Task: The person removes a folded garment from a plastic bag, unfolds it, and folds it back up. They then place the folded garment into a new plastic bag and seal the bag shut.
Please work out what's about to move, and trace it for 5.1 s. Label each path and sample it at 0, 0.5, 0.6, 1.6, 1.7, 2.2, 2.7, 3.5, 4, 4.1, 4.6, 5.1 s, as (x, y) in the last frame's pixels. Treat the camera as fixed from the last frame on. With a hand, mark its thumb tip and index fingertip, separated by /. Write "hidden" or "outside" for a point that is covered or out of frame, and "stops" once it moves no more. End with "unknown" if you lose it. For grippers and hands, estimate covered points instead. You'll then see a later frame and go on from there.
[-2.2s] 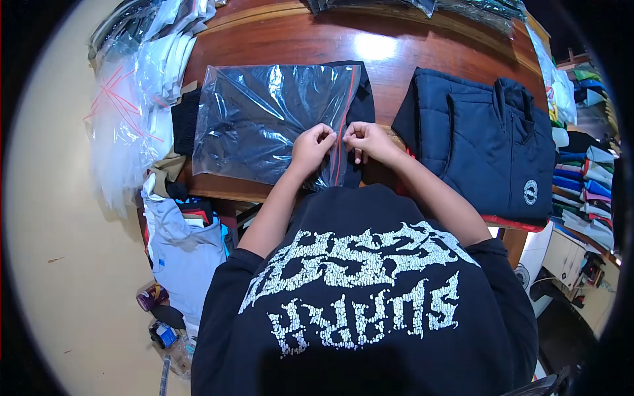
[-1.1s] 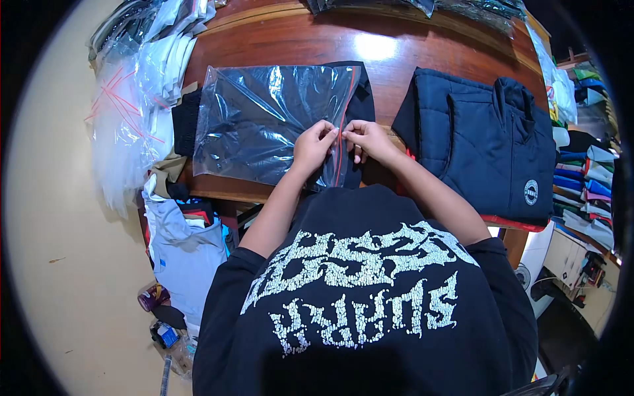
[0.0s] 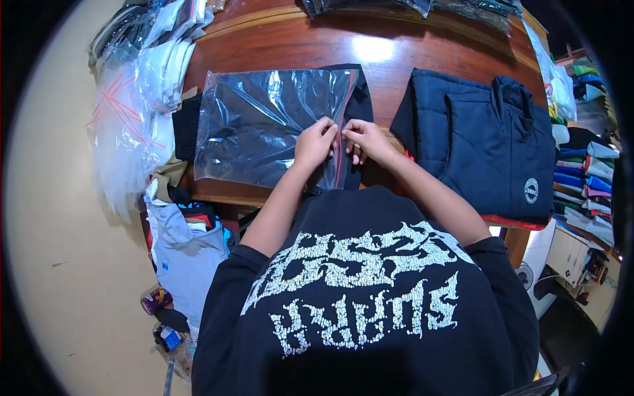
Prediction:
left hand: (336, 127)/(335, 133) (333, 127)/(335, 135) (333, 127)/(335, 135) (342, 121)/(339, 123) (341, 121)/(339, 123) (339, 122)/(339, 123) (338, 122)/(337, 123) (338, 120)/(338, 123) (343, 116)/(340, 120) stops
right hand: (344, 131)/(343, 137) (345, 131)/(344, 137) (345, 131)/(344, 137) (346, 126)/(348, 134) (346, 126)/(348, 134) (346, 127)/(349, 135) (345, 128)/(348, 134) (347, 123)/(347, 129) (346, 122)/(347, 128) (347, 120)/(348, 125) stops

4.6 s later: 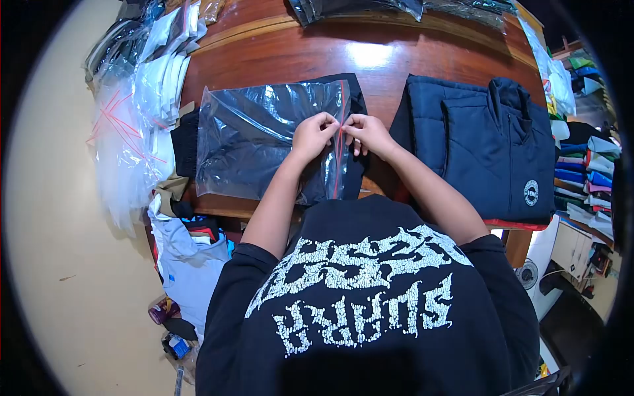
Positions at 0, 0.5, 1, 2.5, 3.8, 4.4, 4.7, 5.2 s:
left hand: (338, 124)/(335, 126) (337, 124)/(335, 127) (338, 123)/(335, 126) (337, 114)/(335, 117) (335, 107)/(335, 114) (336, 102)/(336, 112) (332, 103)/(335, 113) (328, 102)/(332, 113)
right hand: (344, 127)/(345, 132) (344, 128)/(346, 133) (344, 126)/(345, 131) (343, 119)/(345, 125) (345, 108)/(344, 115) (343, 101)/(344, 110) stops

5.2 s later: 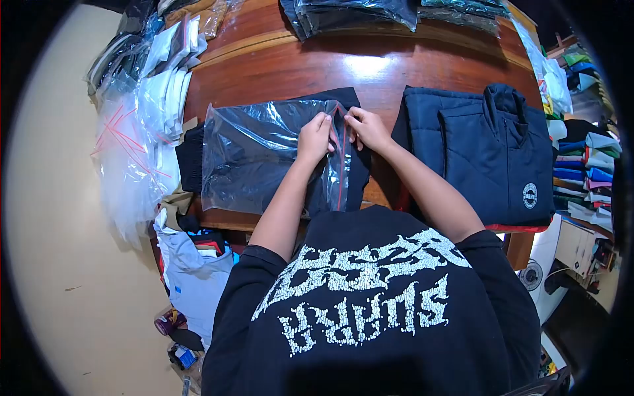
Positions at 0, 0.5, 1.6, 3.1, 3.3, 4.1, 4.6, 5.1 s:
clear zip bag with red seal: (275, 156) (274, 157) (274, 155) (246, 156) (221, 158) (107, 148) (129, 154) (121, 172)
black pants: (284, 156) (281, 160) (274, 158) (334, 157) (336, 157) (331, 151) (331, 153) (300, 162)
left hand: (328, 117)/(332, 127) (323, 116)/(320, 113) (201, 175)/(200, 176) (168, 167)/(169, 167) (147, 169)/(149, 168) (72, 197)/(76, 200) (94, 212)/(99, 208) (189, 188)/(192, 182)
right hand: (345, 116)/(347, 124) (351, 119)/(357, 125) (348, 154)/(354, 155) (387, 150)/(394, 153) (388, 150)/(395, 153) (388, 149)/(396, 151) (387, 148)/(396, 149) (319, 164)/(311, 138)

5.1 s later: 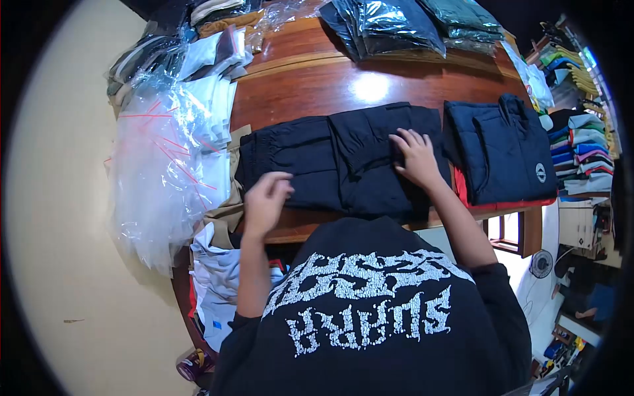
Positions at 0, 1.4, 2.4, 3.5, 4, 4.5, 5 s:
black pants: (384, 160) (477, 3) (377, 138) (367, 147) (367, 149) (338, 167) (344, 154)

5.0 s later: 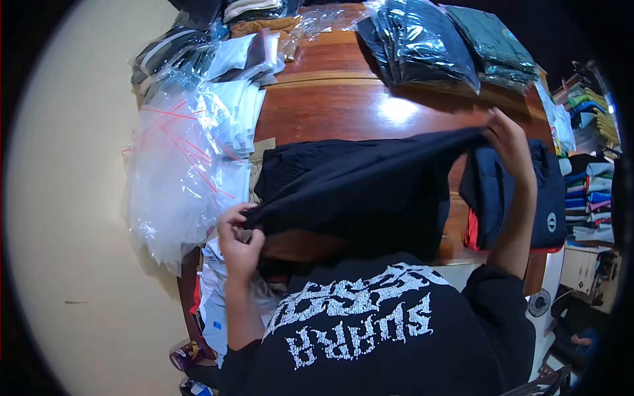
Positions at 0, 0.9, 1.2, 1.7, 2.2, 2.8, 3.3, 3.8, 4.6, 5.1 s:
zip bag containing dark folded garment: (426, 42) (426, 42) (426, 42) (426, 42) (426, 42) (426, 42) (426, 42) (426, 39) (444, 153) (410, 169)
left hand: (258, 231)/(242, 219) (335, 174)/(328, 151) (330, 178)/(327, 155) (324, 177)/(319, 156) (323, 177)/(318, 156) (323, 178)/(320, 156) (384, 197)/(378, 177) (381, 198)/(376, 177) (382, 198)/(376, 179) (347, 210)/(344, 192)
right hand: (483, 136)/(486, 127) (379, 189)/(386, 162) (401, 172)/(414, 147) (371, 224)/(370, 201) (429, 219)/(441, 200) (441, 235)/(445, 214) (466, 104)/(467, 79) (463, 78)/(455, 61) (456, 197)/(450, 187) (393, 204)/(392, 185)

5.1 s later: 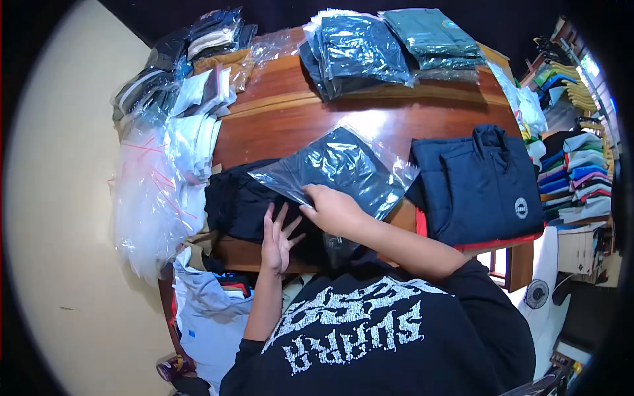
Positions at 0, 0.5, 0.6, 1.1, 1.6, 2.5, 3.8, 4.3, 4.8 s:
zip bag containing dark folded garment: (339, 176) (308, 202) (305, 199) (304, 196) (293, 195) stops
left hand: (265, 217)/(271, 203) (251, 205)/(242, 181) (244, 195)/(237, 172) (323, 232)/(327, 225) (342, 239)/(339, 240) (340, 244)/(340, 243) stops
right hand: (304, 208)/(306, 192) (373, 208)/(381, 203) (386, 214)/(394, 213) (372, 232)/(372, 237) (343, 243)/(347, 247) stops

